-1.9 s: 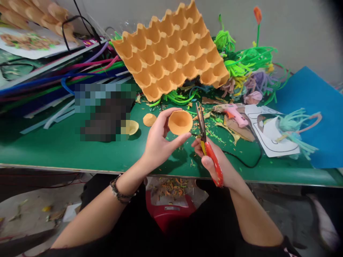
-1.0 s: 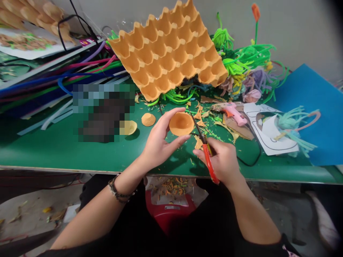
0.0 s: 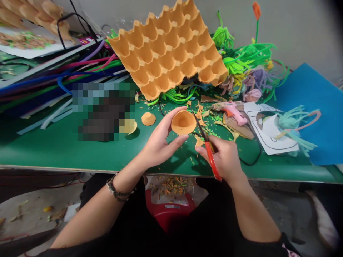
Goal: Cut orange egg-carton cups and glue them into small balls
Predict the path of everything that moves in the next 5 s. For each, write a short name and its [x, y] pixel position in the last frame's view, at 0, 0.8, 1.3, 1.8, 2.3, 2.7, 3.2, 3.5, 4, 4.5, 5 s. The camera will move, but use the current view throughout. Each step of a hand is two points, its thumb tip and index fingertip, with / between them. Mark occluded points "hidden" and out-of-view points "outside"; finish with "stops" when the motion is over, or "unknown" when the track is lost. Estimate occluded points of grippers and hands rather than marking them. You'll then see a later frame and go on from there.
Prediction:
orange egg-carton cup: [183, 123] [182, 128] [179, 128] [180, 131] [180, 135] [179, 132] [180, 131] [176, 128] stops
red and yellow scissors: [206, 140] [202, 140] [199, 140] [199, 143] [199, 144] [205, 141] [208, 139] [199, 139] [199, 140] [200, 142] [206, 141]
left hand: [187, 137]/[186, 107] [186, 138]/[190, 105] [183, 134]/[184, 103] [183, 134]/[184, 102] [182, 134]/[184, 104] [174, 136]/[178, 114] [175, 131]/[179, 123] [172, 129]/[182, 123] [177, 131]/[179, 125] [175, 130]/[182, 128] [173, 130]/[182, 128]
right hand: [193, 146]/[213, 153] [190, 153]/[208, 151] [187, 152]/[205, 152] [188, 148]/[202, 154] [188, 151]/[203, 155] [192, 148]/[210, 154] [195, 156]/[205, 145] [187, 157]/[203, 145] [189, 154]/[203, 146] [191, 153]/[204, 150] [195, 149]/[214, 153]

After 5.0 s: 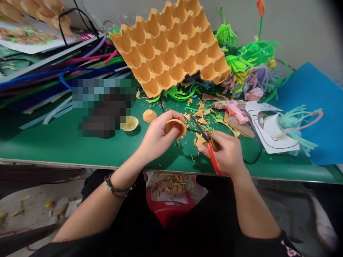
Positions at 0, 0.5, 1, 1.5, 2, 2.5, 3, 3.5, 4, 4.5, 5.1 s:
orange egg-carton cup: [176, 127] [178, 130] [180, 131] [180, 131] [180, 133] [181, 132] [179, 131] [179, 132] [177, 128] stops
red and yellow scissors: [207, 138] [198, 138] [200, 138] [199, 136] [197, 135] [199, 135] [198, 137] [198, 139] [201, 139] [197, 138] [199, 141]
left hand: [175, 127]/[183, 125] [181, 130]/[185, 128] [180, 132]/[184, 128] [181, 131]/[186, 129] [179, 131]/[184, 129] [177, 130]/[183, 117] [177, 130]/[180, 115] [176, 131]/[182, 114] [176, 128]/[178, 114] [177, 126]/[185, 126] [180, 125]/[186, 127]
right hand: [196, 146]/[215, 150] [185, 159]/[202, 143] [190, 150]/[207, 149] [186, 158]/[204, 142] [187, 153]/[206, 141] [192, 145]/[210, 149] [187, 157]/[203, 143] [189, 153]/[207, 150] [193, 145]/[212, 152] [186, 158]/[201, 143] [188, 153]/[203, 149]

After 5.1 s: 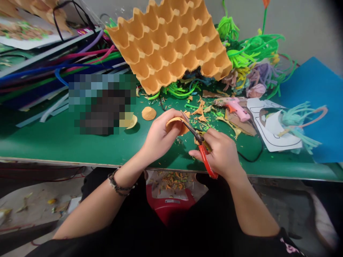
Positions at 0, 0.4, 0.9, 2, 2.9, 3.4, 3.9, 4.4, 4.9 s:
orange egg-carton cup: [177, 126] [178, 126] [179, 128] [181, 116] [178, 126] stops
red and yellow scissors: [199, 138] [201, 140] [209, 136] [202, 131] [200, 136] [199, 137] [205, 135] [198, 137] [202, 135]
left hand: [180, 123]/[186, 125] [180, 123]/[187, 125] [190, 131]/[189, 128] [183, 121]/[189, 103] [180, 123]/[183, 122] [180, 125]/[182, 124] [182, 123]/[184, 127] [183, 129]/[185, 130] [185, 126]/[186, 128]
right hand: [188, 151]/[203, 147] [190, 143]/[206, 150] [196, 153]/[203, 141] [188, 143]/[204, 137] [188, 151]/[203, 144] [188, 147]/[203, 147] [189, 149]/[203, 142] [185, 152]/[205, 148] [189, 141]/[208, 149]

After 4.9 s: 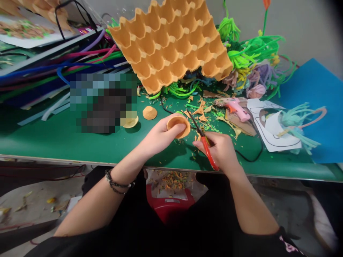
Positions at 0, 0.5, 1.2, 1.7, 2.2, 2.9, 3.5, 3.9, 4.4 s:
orange egg-carton cup: [178, 126] [179, 115] [178, 109] [177, 116] [182, 119] [184, 126] [187, 124] [189, 116] [194, 123]
red and yellow scissors: [202, 134] [208, 129] [201, 133] [203, 133] [208, 130] [201, 135] [204, 134] [208, 131] [209, 133]
left hand: [186, 125]/[187, 128] [171, 106]/[182, 113] [187, 118]/[181, 99] [188, 127]/[179, 108] [196, 130]/[177, 109] [193, 134]/[180, 121] [196, 136]/[187, 114] [195, 130]/[193, 103] [193, 137]/[198, 114]
right hand: [190, 140]/[208, 148] [194, 137]/[203, 142] [188, 147]/[199, 136] [191, 144]/[204, 139] [196, 136]/[202, 139] [186, 145]/[198, 143] [194, 138]/[201, 146] [195, 140]/[198, 133] [195, 142]/[200, 137]

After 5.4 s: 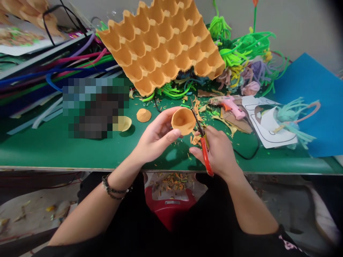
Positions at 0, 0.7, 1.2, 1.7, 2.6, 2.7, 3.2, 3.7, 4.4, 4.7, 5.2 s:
orange egg-carton cup: [183, 121] [181, 119] [183, 121] [175, 123] [177, 129] [176, 129] [174, 130] [175, 129] [172, 118] [174, 130] [176, 132]
red and yellow scissors: [202, 133] [206, 130] [199, 132] [198, 134] [198, 138] [200, 136] [195, 137] [196, 138] [205, 131] [194, 138] [194, 139]
left hand: [182, 131]/[186, 112] [173, 121]/[187, 112] [184, 128]/[187, 123] [164, 110]/[177, 117] [169, 117]/[179, 121] [168, 114]/[178, 123] [166, 113]/[176, 124] [163, 114]/[173, 119] [163, 102]/[175, 115] [162, 110]/[173, 119] [167, 114]/[173, 129]
right hand: [186, 145]/[196, 141] [194, 140]/[192, 133] [183, 144]/[190, 138] [183, 144]/[190, 137] [187, 143]/[195, 148] [188, 143]/[195, 148] [180, 153]/[196, 147] [183, 147]/[196, 153] [190, 143]/[190, 133] [181, 150]/[188, 141] [183, 146]/[191, 149]

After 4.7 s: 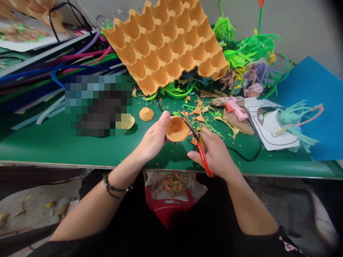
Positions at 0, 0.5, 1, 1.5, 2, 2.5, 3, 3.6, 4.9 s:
orange egg-carton cup: [177, 129] [179, 132] [180, 121] [176, 119] [174, 123] [176, 126] [175, 126] [173, 122] [174, 125]
red and yellow scissors: [197, 138] [197, 139] [205, 130] [197, 135] [195, 140] [195, 142] [208, 132] [197, 139] [195, 145]
left hand: [166, 110]/[176, 119] [170, 114]/[176, 128] [172, 105]/[182, 120] [181, 122]/[174, 112] [186, 129]/[185, 122] [188, 133]/[187, 122] [181, 129]/[191, 117] [186, 127]/[188, 114] [181, 135]/[181, 118]
right hand: [184, 150]/[190, 141] [186, 145]/[193, 149] [192, 139]/[195, 141] [185, 146]/[192, 145] [181, 154]/[187, 145] [180, 156]/[188, 149] [194, 144]/[190, 137] [184, 152]/[193, 150] [180, 162]/[192, 155]

